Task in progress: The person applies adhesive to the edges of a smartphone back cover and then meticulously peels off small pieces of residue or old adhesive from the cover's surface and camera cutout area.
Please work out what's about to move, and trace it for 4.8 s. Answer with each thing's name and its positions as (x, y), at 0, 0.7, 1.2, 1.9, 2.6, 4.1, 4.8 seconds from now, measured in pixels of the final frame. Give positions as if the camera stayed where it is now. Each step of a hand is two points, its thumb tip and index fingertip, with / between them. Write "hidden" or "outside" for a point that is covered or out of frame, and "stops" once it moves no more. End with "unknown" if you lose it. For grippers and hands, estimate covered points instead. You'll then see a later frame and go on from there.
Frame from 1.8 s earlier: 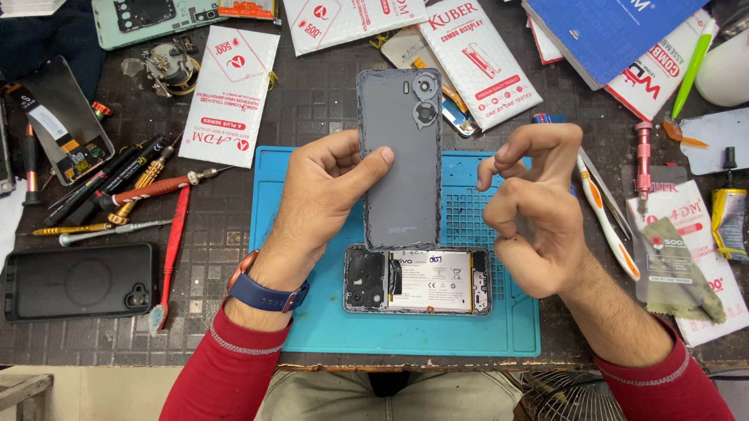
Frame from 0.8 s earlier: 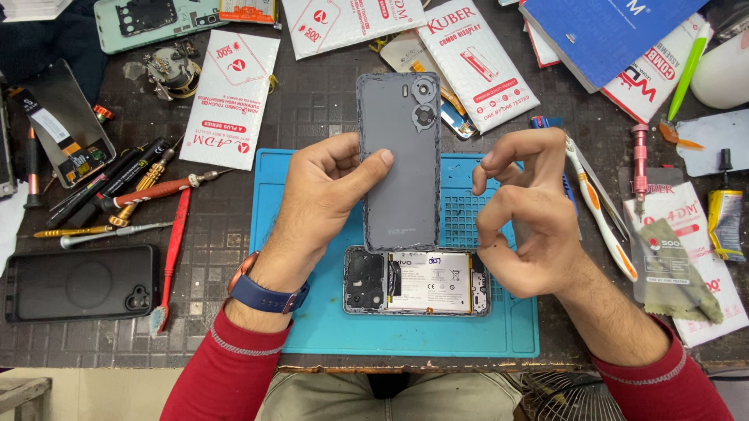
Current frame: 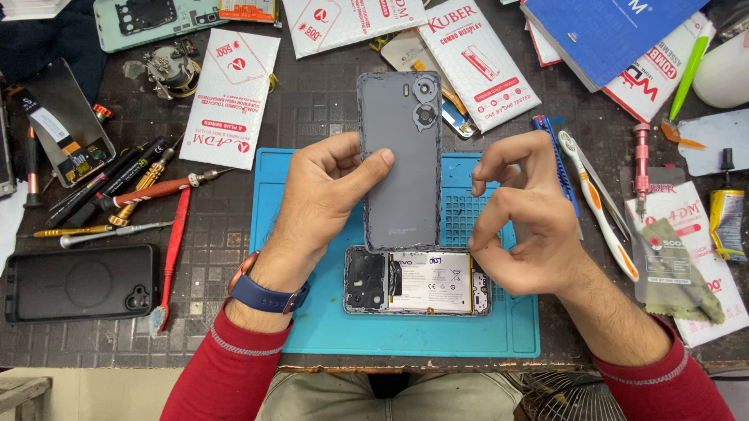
left hand: (389, 156)/(391, 162) (387, 157)/(391, 156) (387, 155)/(391, 159) (387, 159)/(379, 176) (385, 157)/(385, 169) stops
right hand: (482, 232)/(483, 246) (478, 240)/(472, 248) (462, 240)/(486, 254) (464, 244)/(499, 253) (486, 253)/(519, 256) (512, 212)/(530, 241) (483, 211)/(510, 227)

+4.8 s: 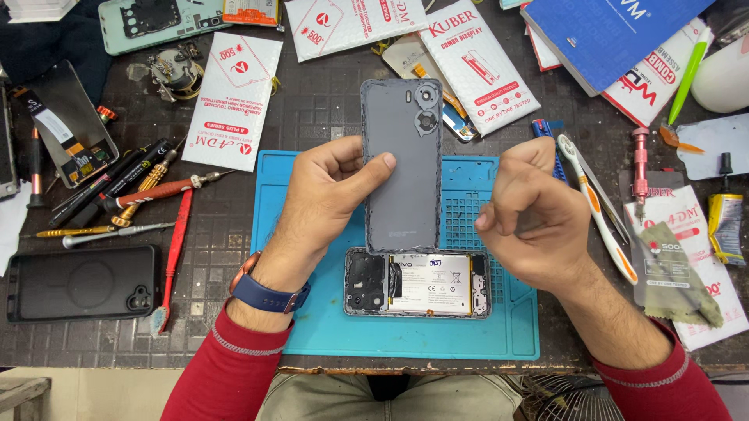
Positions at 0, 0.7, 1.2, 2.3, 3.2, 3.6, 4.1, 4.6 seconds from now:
gray smartphone back cover: (401, 166) (408, 190) (410, 249) stops
left hand: (389, 160)/(390, 169) (405, 179)/(412, 170) (423, 243)/(418, 208) (440, 243)/(430, 237) (437, 241)/(439, 231) stops
right hand: (483, 213)/(511, 229) (486, 214)/(506, 216) (464, 218)/(473, 212) (456, 225)/(449, 210) (453, 227)/(452, 212) (453, 226)/(453, 211) (450, 226)/(450, 209) (448, 229)/(450, 208)

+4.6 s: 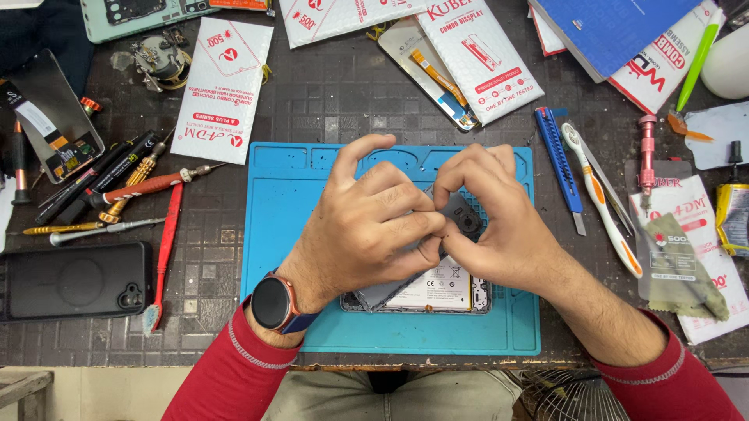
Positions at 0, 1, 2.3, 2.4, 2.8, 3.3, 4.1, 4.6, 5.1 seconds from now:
left hand: (437, 234)/(432, 228) (436, 239)/(437, 232) (444, 248)/(435, 235) (447, 247)/(437, 234) (432, 222)/(424, 217) (439, 258)/(442, 238) (446, 263)/(441, 245) stops
right hand: (445, 225)/(446, 204) (451, 222)/(450, 198) (442, 231)/(442, 201) (441, 234)/(440, 201) (439, 229)/(443, 200) (439, 229)/(448, 194) (458, 235)/(443, 203) stops

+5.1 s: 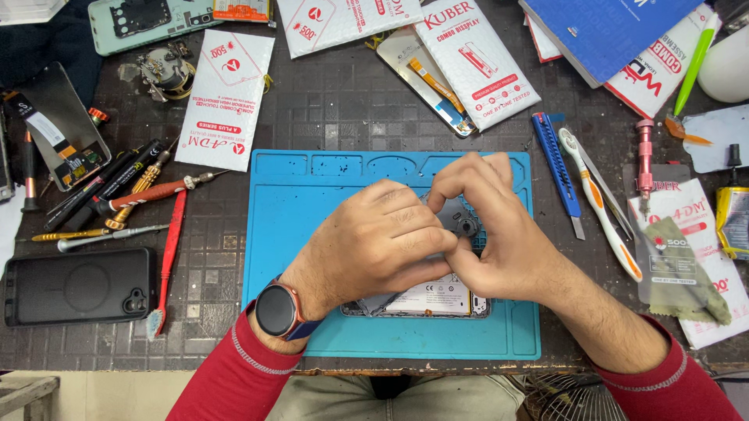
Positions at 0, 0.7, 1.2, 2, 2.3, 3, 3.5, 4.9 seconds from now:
left hand: (448, 268)/(444, 243) (439, 261)/(426, 248) (403, 177)/(380, 193) (286, 115)/(412, 117) (268, 123)/(421, 117) (303, 139)/(438, 129) (314, 150)/(442, 136) (311, 149)/(421, 127)
right hand: (459, 239)/(439, 206) (456, 231)/(447, 198) (473, 170)/(474, 204) (450, 204)/(457, 140) (413, 253)/(382, 232) (419, 235)/(423, 226) (423, 235)/(427, 234) (430, 232)/(434, 231)

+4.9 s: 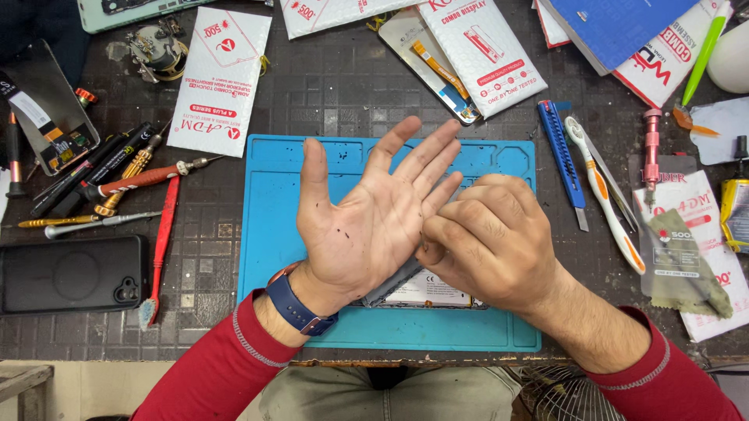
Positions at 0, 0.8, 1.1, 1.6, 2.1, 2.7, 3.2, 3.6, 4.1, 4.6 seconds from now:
left hand: (305, 139)/(421, 117) (296, 147)/(407, 124) (302, 149)/(424, 128) (304, 145)/(410, 127) (303, 146)/(405, 128) (357, 178)/(453, 145) (360, 189)/(448, 153) (376, 199)/(444, 157) (377, 197)/(441, 156) (324, 158)/(438, 158)
right hand: (429, 226)/(433, 225) (422, 232)/(424, 221) (427, 234)/(427, 225) (435, 232)/(434, 223) (427, 234)/(427, 222) (411, 260)/(414, 257) (408, 264)/(415, 258) (402, 266)/(421, 260) (441, 255)/(455, 253) (455, 239)/(467, 237)

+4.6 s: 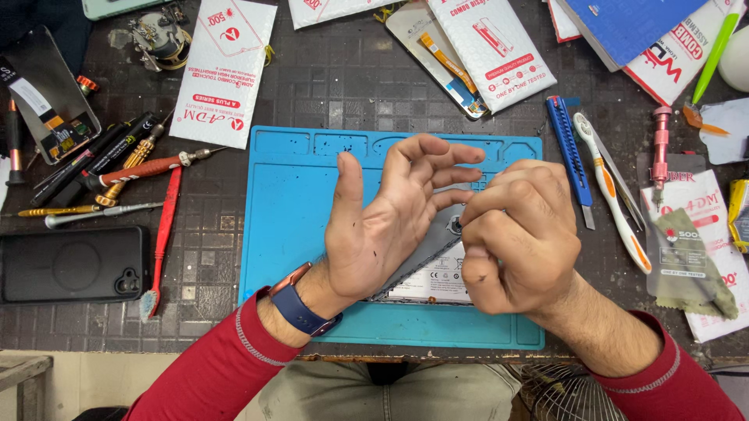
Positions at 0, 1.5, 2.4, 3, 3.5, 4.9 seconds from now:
left hand: (333, 152)/(448, 155) (418, 227)/(418, 155) (437, 237)/(427, 162) (417, 224)/(421, 157) (420, 224)/(424, 157) (428, 229)/(423, 154)
right hand: (465, 238)/(477, 236) (451, 248)/(447, 247) (435, 253)/(441, 236) (436, 244)/(444, 232) (434, 248)/(440, 234) (452, 234)/(461, 226)

